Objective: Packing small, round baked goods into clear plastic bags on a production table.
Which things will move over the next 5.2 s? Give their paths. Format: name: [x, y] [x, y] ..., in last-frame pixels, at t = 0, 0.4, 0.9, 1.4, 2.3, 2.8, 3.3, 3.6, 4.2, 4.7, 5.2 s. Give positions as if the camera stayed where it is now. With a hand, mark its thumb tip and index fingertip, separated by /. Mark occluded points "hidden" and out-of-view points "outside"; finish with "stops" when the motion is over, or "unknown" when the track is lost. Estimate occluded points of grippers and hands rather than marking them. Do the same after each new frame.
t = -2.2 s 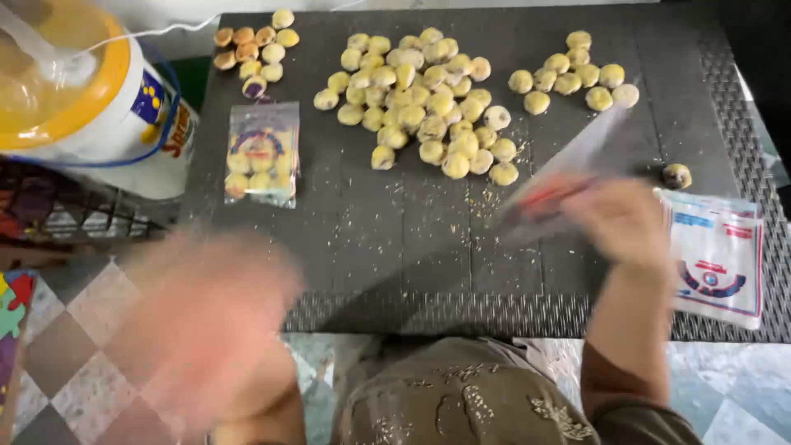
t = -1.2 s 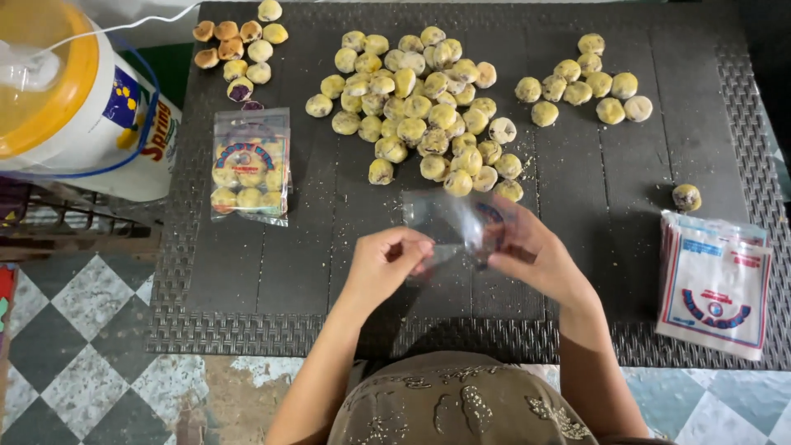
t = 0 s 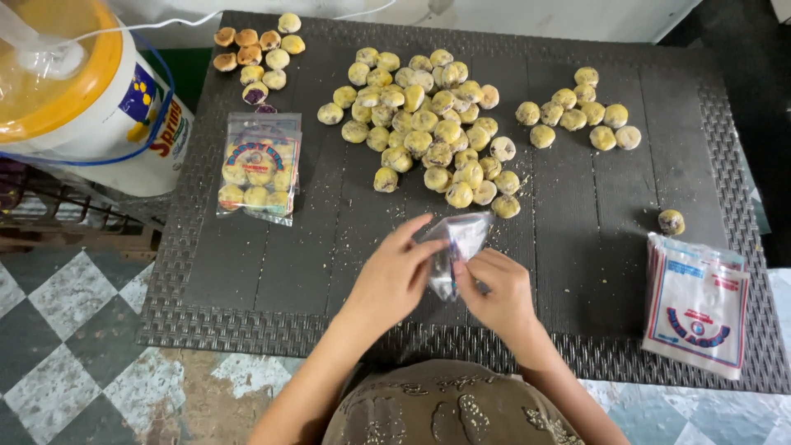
clear printed plastic bag: [455, 251] [442, 268] [431, 266] [349, 301] [381, 251] [408, 239] [421, 181] [459, 204] [345, 143] [393, 191] [391, 197]
round yellow pastry: hidden hidden hidden hidden hidden [443, 201] [430, 214] [422, 222] [337, 179] [376, 220] [377, 228]
round yellow pastry: hidden hidden hidden hidden hidden hidden hidden hidden hidden [478, 193] [491, 234]
dark-mottled round pastry: hidden hidden hidden hidden hidden hidden hidden hidden hidden [470, 168] [500, 196]
left hand: [432, 264]/[446, 250] [429, 287]/[439, 275] [389, 268]/[405, 250] [311, 304]/[335, 298] [384, 205]/[398, 209] [419, 200]/[426, 197] [484, 226]/[505, 200] [414, 217]/[411, 195] [327, 177]/[323, 163] [374, 213]/[376, 208] [372, 214]/[374, 208]
right hand: [456, 264]/[463, 289] [445, 274]/[463, 251] [460, 253]/[453, 247] [409, 163]/[418, 106] [465, 149]/[469, 128] [446, 203]/[442, 186] [431, 219]/[428, 208] [435, 227]/[419, 197] [466, 174]/[471, 148] [473, 189]/[485, 173] [506, 224]/[506, 182]

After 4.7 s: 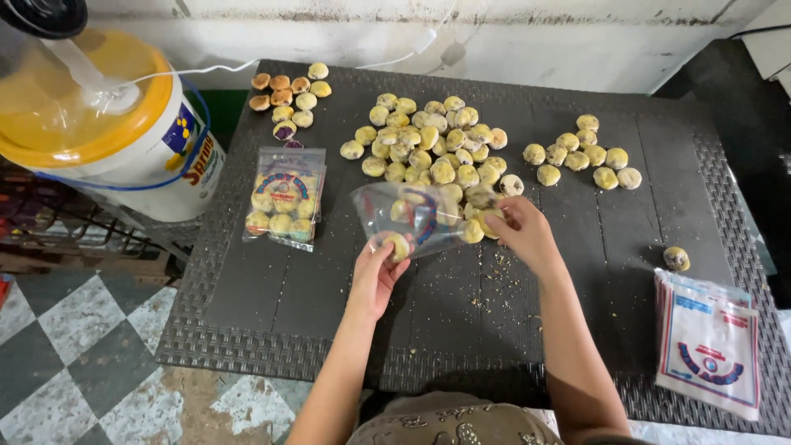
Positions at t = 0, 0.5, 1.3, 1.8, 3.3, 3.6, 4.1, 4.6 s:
clear printed plastic bag: [410, 219] [408, 225] [423, 230] [454, 253] [446, 273] [448, 288] stops
round yellow pastry: [394, 246] [395, 254] [406, 255] [426, 279] [412, 304] [419, 314] [418, 315] [413, 314]
round yellow pastry: [491, 224] [503, 261] [493, 241] [453, 252] [424, 278] [427, 286] stops
dark-mottled round pastry: [483, 200] [512, 226] [526, 230] [479, 232] [426, 253] [420, 264] stops
left hand: [392, 239]/[394, 235] [390, 240]/[392, 235] [410, 249]/[406, 239] [436, 275]/[431, 260] [443, 287]/[438, 272] [440, 296]/[434, 287] [450, 298]/[442, 276] [451, 300]/[442, 278]
right hand: [486, 220]/[497, 205] [518, 252]/[517, 213] [507, 247]/[542, 219] [473, 254]/[485, 222] [463, 283]/[456, 267] [437, 301]/[445, 309] [446, 306]/[438, 283] [447, 311]/[438, 264]

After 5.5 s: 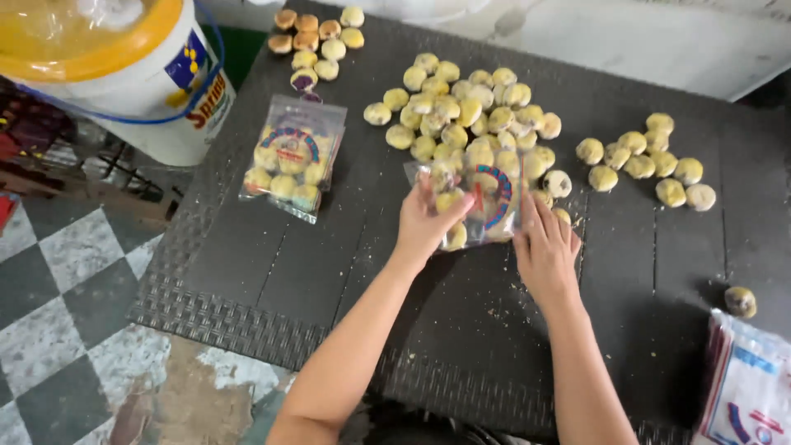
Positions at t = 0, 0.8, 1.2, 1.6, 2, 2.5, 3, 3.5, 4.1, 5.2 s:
clear printed plastic bag: [470, 201] [468, 210] [477, 221] [482, 229] [493, 237] [490, 225] [482, 220] [489, 218] [496, 228] [494, 224]
round yellow pastry: [454, 235] [450, 244] [450, 251] [456, 260] [464, 265] [460, 255] [458, 249] [457, 248] [463, 254] [463, 253]
round yellow pastry: [450, 204] [448, 213] [454, 221] [465, 229] [476, 236] [466, 223] [463, 217] [464, 218] [476, 226] [477, 224]
dark-mottled round pastry: [442, 177] [440, 186] [448, 193] [465, 201] [473, 206] [460, 195] [450, 189] [449, 188] [469, 196] [464, 193]
round yellow pastry: hidden [531, 231] [559, 228] [557, 226] [521, 255] [549, 238] [545, 235] [591, 221] [589, 229] [583, 240]
left hand: [476, 204]/[455, 189] [473, 210]/[454, 194] [477, 219]/[462, 201] [488, 231]/[477, 213] [485, 250]/[484, 208] [479, 226]/[477, 201] [478, 217]/[468, 196] [472, 218]/[468, 194] [480, 220]/[483, 198] [468, 201]/[477, 206]
right hand: [515, 240]/[524, 203] [520, 236]/[531, 222] [571, 233]/[574, 210] [566, 239]/[570, 209] [534, 261]/[529, 232] [561, 240]/[552, 215] [557, 249]/[564, 215] [595, 235]/[611, 206] [577, 242]/[609, 220] [596, 236]/[579, 221]

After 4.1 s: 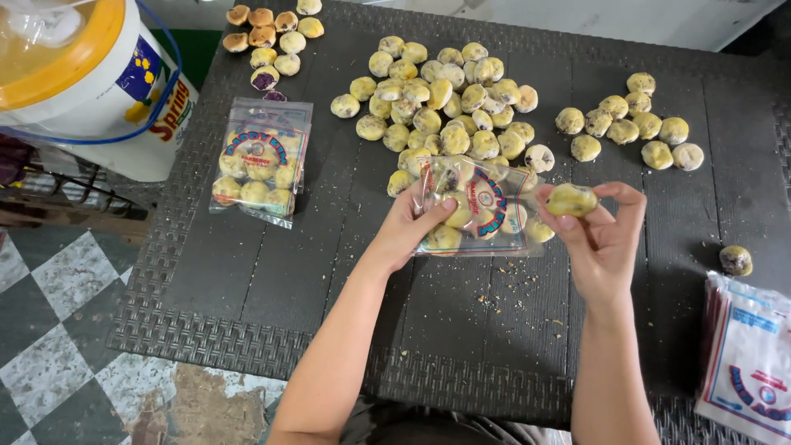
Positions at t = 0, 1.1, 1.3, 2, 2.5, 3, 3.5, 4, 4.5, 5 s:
clear printed plastic bag: [476, 208] [473, 204] [480, 224] [484, 229] [494, 233] [494, 236] [513, 239] [516, 238] [510, 234] [499, 221]
round yellow pastry: [444, 239] [444, 237] [445, 248] [449, 253] [454, 255] [454, 261] [471, 264] [470, 262] [460, 255] [459, 253]
round yellow pastry: [455, 208] [455, 206] [461, 221] [468, 231] [478, 236] hidden hidden hidden hidden hidden
dark-mottled round pastry: [445, 177] [439, 174] [449, 191] [460, 194] [461, 206] [461, 231] [472, 231] [470, 225] [464, 223] [464, 220]
round yellow pastry: [571, 200] [569, 211] [530, 250] hidden hidden [520, 259] hidden hidden hidden hidden
left hand: [458, 201]/[461, 177] [442, 183]/[455, 186] [454, 201]/[466, 199] [468, 206]/[474, 212] [474, 211]/[474, 202] [473, 212]/[479, 212] [466, 213]/[486, 213] [477, 247]/[490, 230] [484, 227]/[486, 227] [474, 213]/[488, 213]
right hand: [560, 215]/[591, 189] [582, 205]/[564, 191] [532, 244]/[519, 226] [473, 247]/[480, 231] [469, 253]/[477, 216] [495, 249]/[492, 220] [500, 253]/[503, 216] [482, 267]/[491, 223] [491, 267]/[508, 209] [520, 221]/[532, 211]

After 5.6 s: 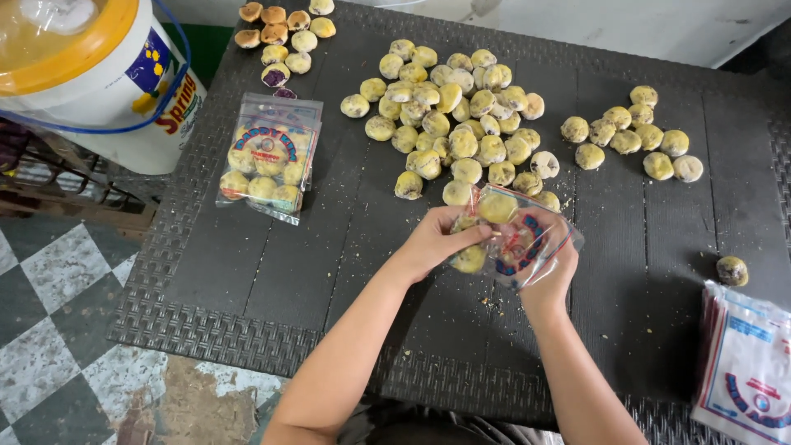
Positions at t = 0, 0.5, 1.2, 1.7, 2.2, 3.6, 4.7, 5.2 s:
clear printed plastic bag: [514, 237] [489, 226] [488, 237] [482, 228] [496, 243] [461, 203] [480, 220] [493, 239]
round yellow pastry: [468, 257] [458, 257] [451, 263] [445, 255] [453, 269] [438, 237] [443, 254] [451, 265]
dark-mottled round pastry: [470, 226] [462, 227] [455, 234] [450, 226] [460, 235] [426, 203] [441, 222] [455, 235]
round yellow pastry: hidden [504, 251] [503, 270] [504, 267] [488, 281] [477, 228] [480, 248] [485, 268]
round yellow pastry: hidden hidden hidden hidden hidden hidden [545, 228] [499, 235]
left hand: [500, 232]/[498, 225] [474, 210]/[479, 208] [466, 222]/[481, 220] [460, 213]/[472, 210] [474, 247]/[490, 227] [450, 196]/[458, 174] [465, 204]/[474, 182] [479, 232]/[485, 214]
right hand: [528, 219]/[525, 213] [500, 249]/[492, 235] [512, 274]/[504, 261] [520, 260]/[506, 255] [494, 295]/[491, 266] [606, 209]/[590, 191] [564, 237]/[564, 214] [501, 262]/[501, 230]

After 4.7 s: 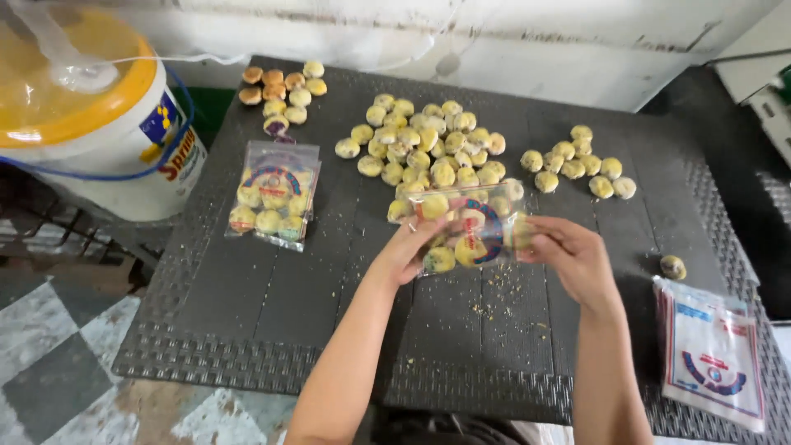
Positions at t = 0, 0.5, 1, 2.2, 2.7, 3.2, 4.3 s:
clear printed plastic bag: [467, 227] [479, 245] [471, 233] [456, 219] [473, 231] [461, 213] [266, 207]
dark-mottled round pastry: [435, 232] [446, 247] [436, 235] [425, 224] [438, 235] [432, 230] hidden
round yellow pastry: [470, 251] [474, 273] [476, 257] [464, 237] [473, 257] [473, 243] hidden
round yellow pastry: [520, 232] [484, 240] [468, 230] [455, 212] [469, 234] [462, 220] hidden
round yellow pastry: hidden hidden hidden [530, 207] [478, 209] [450, 196] hidden
left hand: [455, 213]/[459, 198] [466, 242]/[469, 228] [468, 249]/[462, 209] [457, 221]/[448, 191] [474, 237]/[470, 210] [457, 220]/[455, 195] [283, 249]/[262, 217]
right hand: [536, 238]/[534, 220] [488, 263]/[485, 236] [549, 222]/[547, 214] [533, 216]/[539, 196] [492, 215]/[500, 198] [524, 230]/[513, 179] [367, 193]/[365, 181]

